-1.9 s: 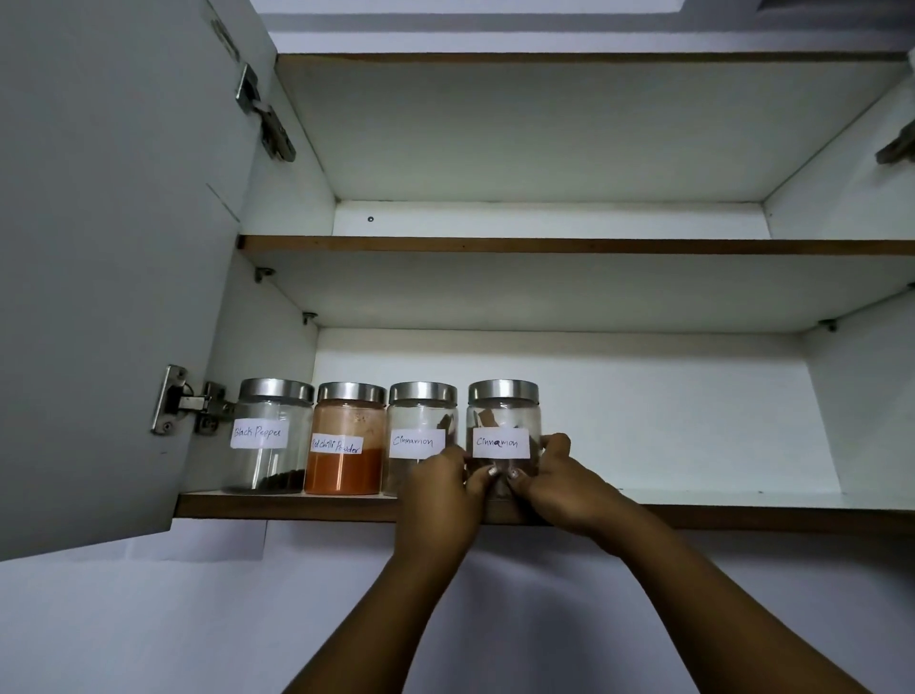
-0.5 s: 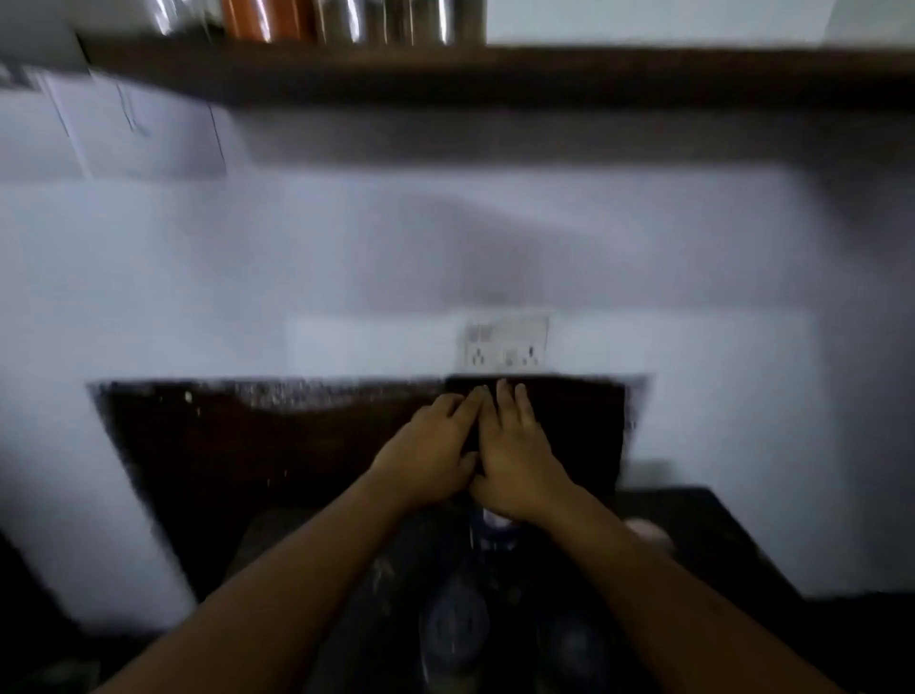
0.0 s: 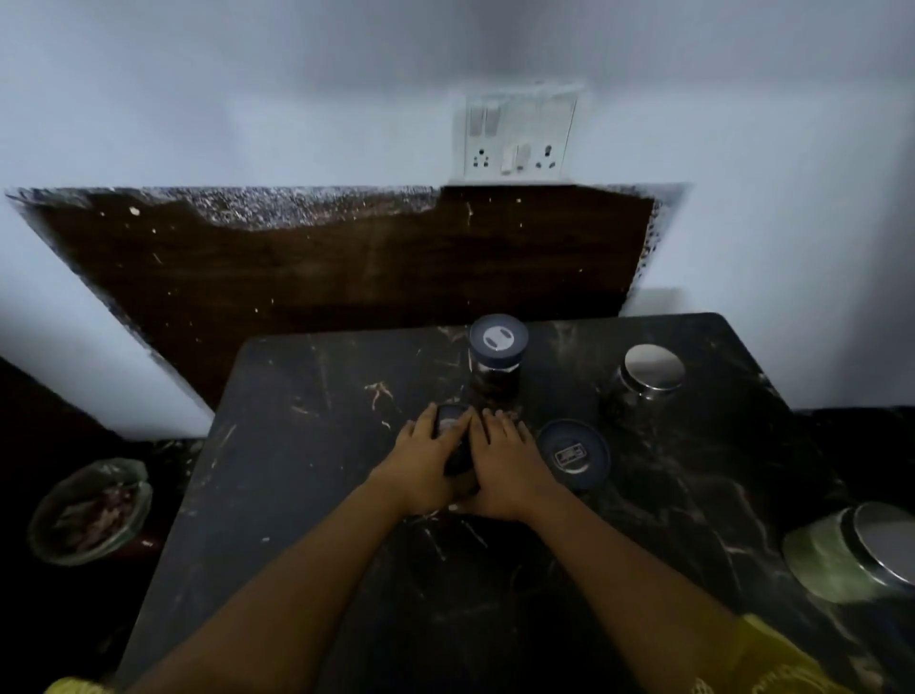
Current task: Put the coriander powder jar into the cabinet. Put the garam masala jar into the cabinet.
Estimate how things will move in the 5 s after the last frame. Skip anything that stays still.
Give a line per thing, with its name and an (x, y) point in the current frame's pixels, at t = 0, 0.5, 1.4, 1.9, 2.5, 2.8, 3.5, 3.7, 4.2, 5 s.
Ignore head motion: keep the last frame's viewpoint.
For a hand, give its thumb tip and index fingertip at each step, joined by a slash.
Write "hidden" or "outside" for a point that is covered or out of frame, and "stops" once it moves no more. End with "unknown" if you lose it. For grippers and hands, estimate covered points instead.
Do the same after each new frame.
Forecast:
grey-lidded coriander powder jar: (455, 446) (447, 465) (436, 374) (464, 325) outside hidden outside outside outside hidden
left hand: (470, 485)/(468, 405) (452, 458)/(428, 444) (450, 451)/(385, 300) (474, 391)/(402, 261) outside unknown
right hand: (446, 502)/(471, 406) (442, 475)/(456, 427) (441, 389)/(494, 291) (466, 374)/(538, 253) outside unknown

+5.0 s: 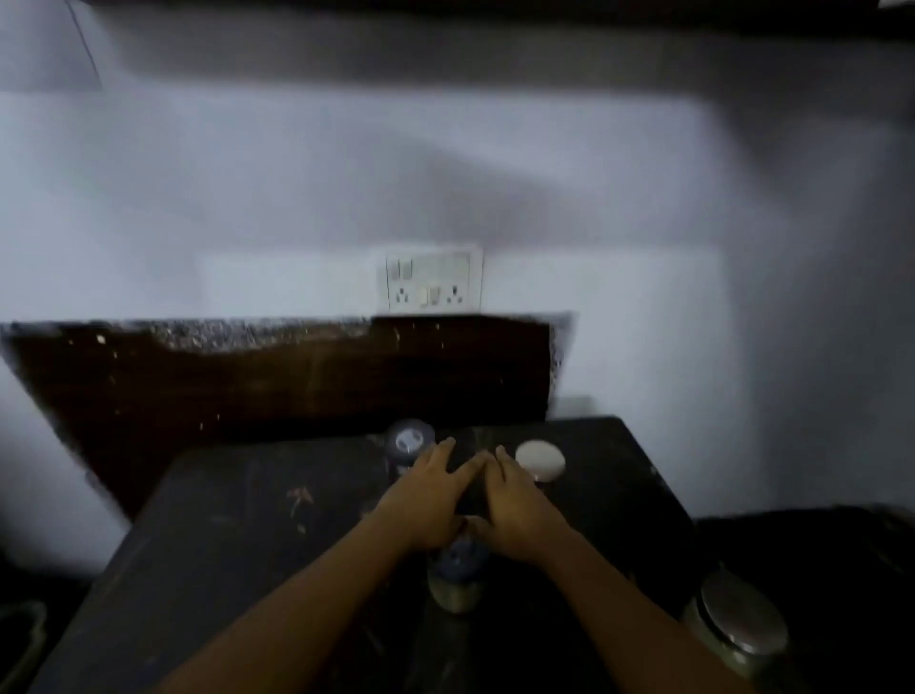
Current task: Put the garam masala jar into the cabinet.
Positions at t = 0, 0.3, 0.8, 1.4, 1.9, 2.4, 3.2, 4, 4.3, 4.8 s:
grey-lidded garam masala jar: (457, 572) (460, 590) (463, 612) (422, 574) (383, 550) (351, 537) (357, 502) (353, 496) (353, 453) (471, 192)
left hand: (474, 517)/(485, 444) (472, 652)/(472, 552) (448, 625)/(451, 600) (413, 581)/(416, 531) (381, 536)/(377, 504) (343, 544)/(348, 489) (343, 564)/(335, 456) (344, 570)/(331, 442) (342, 528)/(336, 391) (480, 256)/(434, 130)
right hand: (457, 513)/(485, 445) (451, 635)/(478, 551) (475, 629)/(483, 619) (424, 583)/(438, 530) (354, 579)/(394, 501) (320, 575)/(386, 475) (353, 577)/(409, 462) (357, 569)/(405, 445) (361, 529)/(410, 403) (481, 256)/(548, 119)

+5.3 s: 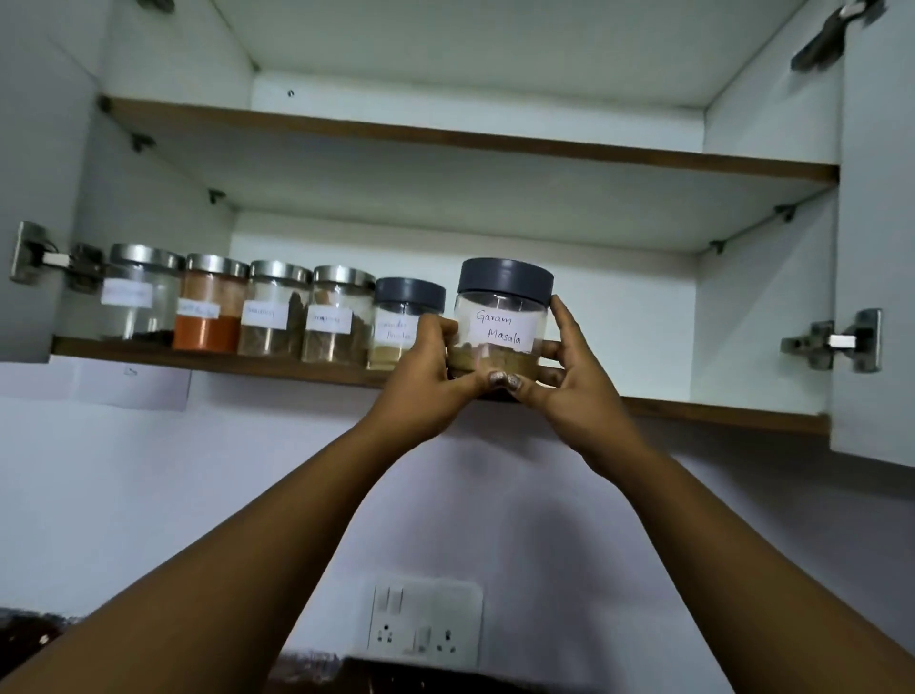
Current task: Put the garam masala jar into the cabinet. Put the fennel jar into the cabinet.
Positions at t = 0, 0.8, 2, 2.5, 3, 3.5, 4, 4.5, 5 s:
grey-lidded garam masala jar: (499, 325) (474, 323) hidden hidden hidden hidden hidden hidden hidden
left hand: (498, 366)/(464, 331) (463, 335)/(452, 334) outside outside outside outside outside outside outside
right hand: (498, 381)/(545, 288) (482, 342)/(509, 337) outside outside outside outside outside outside outside

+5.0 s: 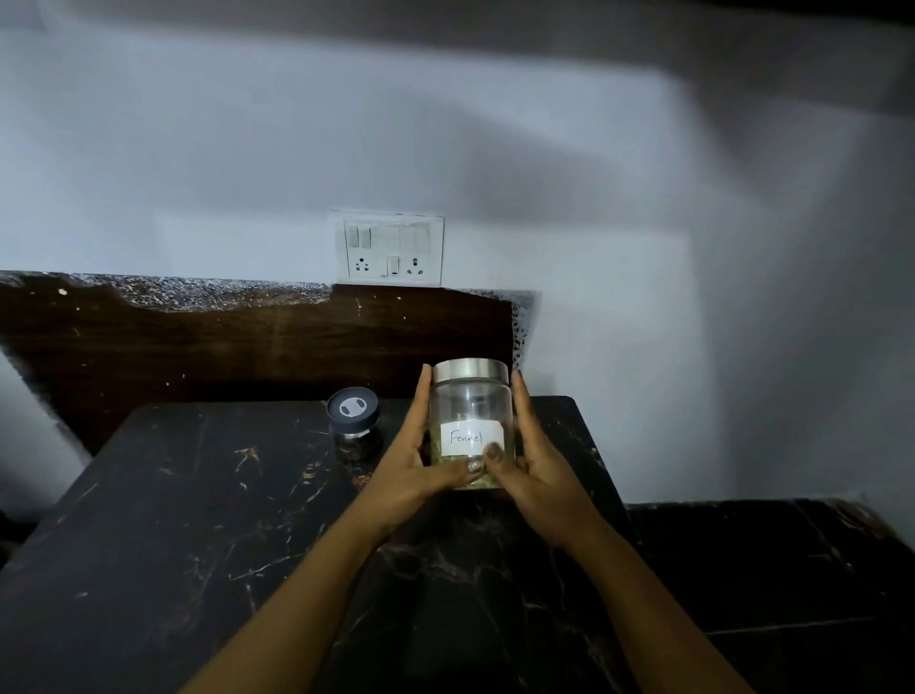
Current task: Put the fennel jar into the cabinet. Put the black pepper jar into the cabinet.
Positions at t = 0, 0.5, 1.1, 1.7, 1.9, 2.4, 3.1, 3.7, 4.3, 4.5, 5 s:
steel-lidded fennel jar: (472, 424) (484, 420) (482, 415) (507, 171) outside outside outside outside outside stops
grey-lidded black pepper jar: (355, 424) (355, 424) (355, 424) (355, 424) (355, 424) (355, 424) (355, 424) (355, 424) (355, 424) (355, 424) (331, 391)
left hand: (483, 474)/(435, 364) (483, 488)/(448, 357) (483, 478)/(443, 350) (498, 282)/(449, 126) (526, 133)/outside outside outside outside (425, 163)/(426, 72) (382, 274)/(380, 204) (348, 439)/(340, 384)
right hand: (478, 437)/(511, 364) (473, 476)/(528, 355) (472, 469)/(522, 353) (485, 297)/(561, 170) (518, 153)/(578, 39) outside outside outside (398, 153)/(424, 71) (357, 261)/(375, 206) (335, 423)/(354, 381)

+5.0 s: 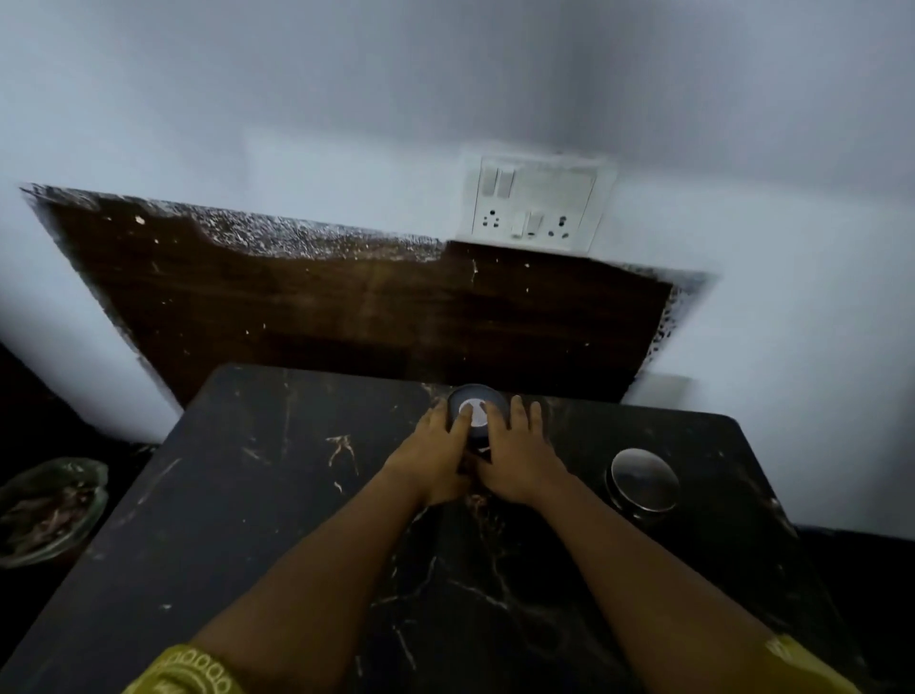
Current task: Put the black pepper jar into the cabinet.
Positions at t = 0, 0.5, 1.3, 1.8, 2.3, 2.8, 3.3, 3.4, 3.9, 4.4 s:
grey-lidded black pepper jar: (476, 424) (470, 439) (539, 504) outside hidden hidden hidden hidden hidden hidden
left hand: (479, 474)/(469, 397) (462, 456)/(462, 442) (555, 511)/(456, 416) (699, 527)/(550, 386) (810, 571)/(613, 383) (843, 580)/(636, 377) outside/(734, 382) outside/(754, 384) outside/(828, 355) unknown
right hand: (465, 452)/(486, 395) (487, 455)/(493, 438) (501, 542)/(536, 428) (634, 570)/(675, 413) (723, 612)/(772, 428) (817, 621)/(798, 414) outside outside outside unknown

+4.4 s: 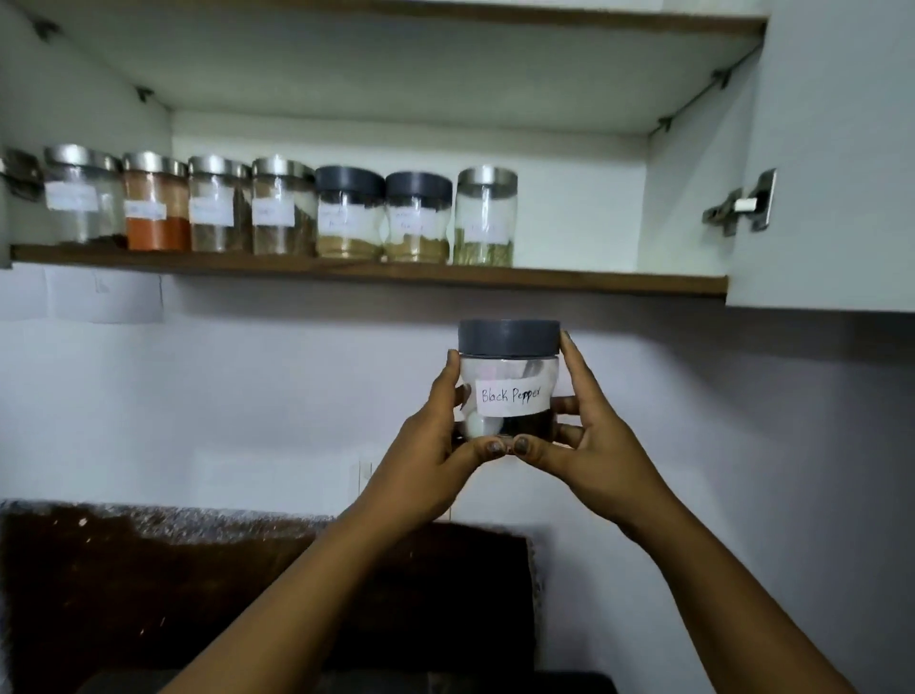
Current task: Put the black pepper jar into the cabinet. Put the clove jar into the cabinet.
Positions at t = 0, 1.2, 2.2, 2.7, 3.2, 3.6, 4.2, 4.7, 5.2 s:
grey-lidded black pepper jar: (509, 384) (564, 170) hidden hidden hidden hidden (549, 216) stops
steel-lidded cloves jar: outside outside outside (478, 693) (487, 678) (492, 647) (470, 645) (467, 641) (481, 656)
left hand: (508, 430)/(461, 333) (540, 244)/(537, 225) (511, 551)/(507, 489) outside/(475, 644) outside/(460, 611) (494, 684)/(462, 578) outside/(422, 547) outside/(415, 553) outside/(430, 568)
right hand: (503, 431)/(562, 322) (560, 213)/(589, 205) (506, 554)/(511, 504) outside/(496, 638) outside/(495, 640) (466, 661)/(484, 624) (457, 652)/(476, 590) (446, 664)/(491, 560) (466, 690)/(515, 578)

